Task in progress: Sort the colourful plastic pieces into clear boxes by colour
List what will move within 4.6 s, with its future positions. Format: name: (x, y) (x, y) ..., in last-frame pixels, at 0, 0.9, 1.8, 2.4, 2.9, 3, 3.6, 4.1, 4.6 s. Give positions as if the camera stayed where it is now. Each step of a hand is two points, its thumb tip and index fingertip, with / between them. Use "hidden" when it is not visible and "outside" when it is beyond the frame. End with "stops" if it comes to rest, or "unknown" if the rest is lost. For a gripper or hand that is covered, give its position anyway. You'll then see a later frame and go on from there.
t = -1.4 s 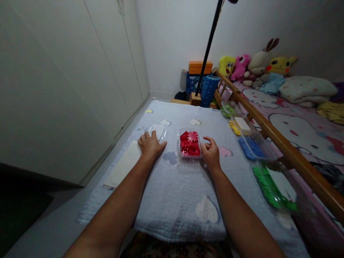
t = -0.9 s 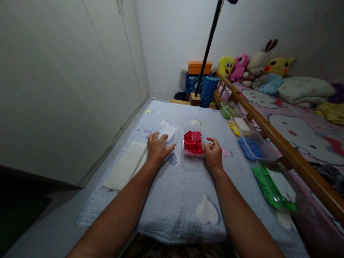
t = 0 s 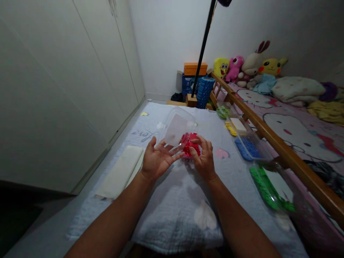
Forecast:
clear lid with rectangular white label: (179, 130) (190, 139) (190, 143) stops
left hand: (157, 135)/(174, 135) (179, 148)/(179, 144) (183, 148)/(180, 144) stops
right hand: (192, 148)/(194, 136) (199, 145)/(204, 137) (201, 146)/(200, 139) (201, 146)/(201, 140) stops

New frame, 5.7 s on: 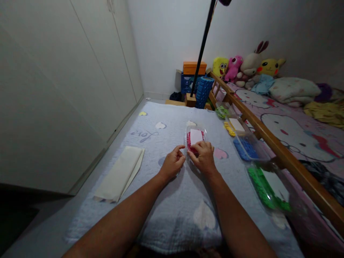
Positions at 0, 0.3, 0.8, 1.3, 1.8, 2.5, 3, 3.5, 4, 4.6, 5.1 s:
clear box of red pieces: (196, 141) (198, 138) (209, 127) (215, 123) stops
clear lid with rectangular white label: (196, 137) (198, 134) (211, 123) (216, 119) stops
clear box for green pieces: (269, 189) (269, 189) (269, 189) (269, 189) (269, 189) (269, 189) (269, 189) (269, 189) (269, 189) (279, 190) (268, 190)
left hand: (185, 156)/(186, 148) (182, 154)/(183, 147) (183, 155)/(185, 150) (182, 155)/(185, 152) (182, 155)/(185, 152) (182, 156)/(186, 152) (183, 156)/(185, 152) (184, 159)/(187, 155) (204, 171)/(207, 167) (250, 173)/(248, 168) (244, 168)/(244, 170)
right hand: (189, 150)/(190, 148) (194, 148)/(194, 148) (207, 132)/(208, 133) (214, 126)/(214, 127) (215, 126)/(214, 127) (209, 142)/(208, 138) (239, 159)/(239, 154) (217, 166)/(216, 162) (237, 167)/(234, 160) (257, 177)/(254, 170) (246, 177)/(241, 172)

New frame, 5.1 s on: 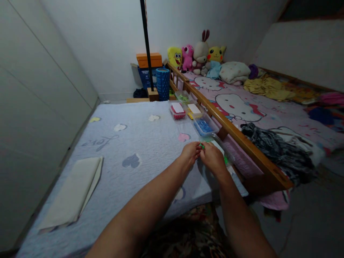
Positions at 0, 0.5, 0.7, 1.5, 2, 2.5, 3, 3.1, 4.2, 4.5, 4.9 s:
clear box for green pieces: (215, 153) (181, 155) (165, 153) (146, 142) stops
clear lid with torn white label: (217, 148) (182, 150) (165, 147) (146, 137) (147, 137) stops
bunch of green plastic pieces: (214, 155) (180, 157) (164, 154) (146, 146) stops
left hand: (201, 143)/(200, 144) (169, 142)/(166, 143) (154, 143)/(150, 140) (142, 141)/(134, 134) (147, 145)/(135, 134) (148, 146)/(136, 134) (148, 147)/(137, 135) (148, 147)/(137, 135) (148, 146)/(136, 134) (148, 145)/(137, 134) (140, 140)/(138, 136)
right hand: (203, 149)/(199, 147) (194, 148)/(193, 147) (179, 146)/(178, 144) (154, 143)/(160, 131) (153, 145)/(158, 130) (154, 128)/(154, 126) (154, 125)/(155, 127) (154, 125)/(155, 127) (156, 124)/(155, 122) (156, 125)/(155, 125) (148, 124)/(149, 121)

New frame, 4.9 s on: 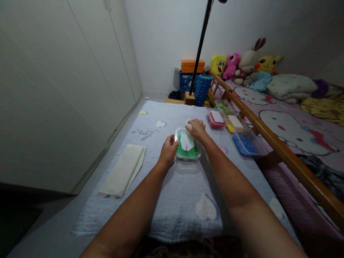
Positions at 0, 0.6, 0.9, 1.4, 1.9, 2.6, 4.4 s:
clear box for green pieces: (187, 145) (187, 146) (187, 146) (188, 147) (187, 147) (187, 146) (177, 137)
clear lid with torn white label: (187, 141) (187, 142) (187, 142) (188, 143) (188, 144) (208, 145) (209, 146)
bunch of green plastic pieces: (187, 148) (187, 148) (187, 149) (187, 149) (187, 149) (187, 148) (175, 138)
right hand: (187, 127)/(187, 124) (182, 128)/(182, 127) (182, 128)/(183, 128) (183, 127)/(183, 125) (195, 132)/(196, 132) (216, 133)/(219, 132) (221, 146)/(220, 141)

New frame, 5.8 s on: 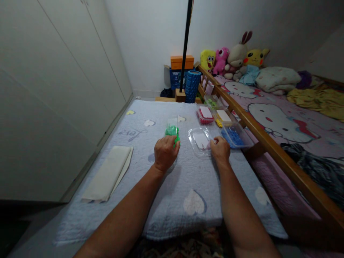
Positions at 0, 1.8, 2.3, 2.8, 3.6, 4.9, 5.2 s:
clear box for green pieces: (172, 133) (186, 137) (185, 138) (180, 135) (180, 133) hidden (144, 115)
clear lid with torn white label: (201, 140) (187, 135) (186, 135) (180, 132) (179, 130) hidden (143, 110)
bunch of green plastic pieces: (173, 135) (180, 144) stops
left hand: (178, 141)/(177, 141) (177, 144)/(175, 148) (179, 144)/(176, 150) (174, 142)/(171, 149) (172, 142)/(170, 148) unknown
right hand: (213, 140)/(213, 139) (201, 139)/(198, 139) (197, 139)/(197, 136) (192, 142)/(193, 137) (191, 141)/(192, 136) (192, 143)/(192, 139) (192, 143)/(191, 140)

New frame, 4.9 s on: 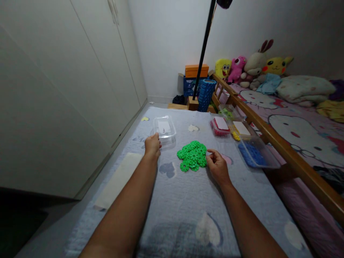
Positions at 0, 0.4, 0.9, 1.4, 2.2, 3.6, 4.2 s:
clear box for green pieces: hidden (158, 124) (154, 119) (153, 117) (154, 113) stops
clear lid with torn white label: hidden (158, 119) (153, 114) (153, 112) (154, 108) (156, 109) (156, 109)
clear box of blue pieces: (256, 155) (256, 155) (256, 155) (256, 155) (256, 155) (222, 156) (220, 158)
right hand: (206, 156)/(206, 152) (206, 156)/(205, 153) (205, 157)/(204, 155) (205, 157)/(203, 155) (205, 157)/(202, 155) (220, 154)/(221, 154) (228, 154)/(225, 149)

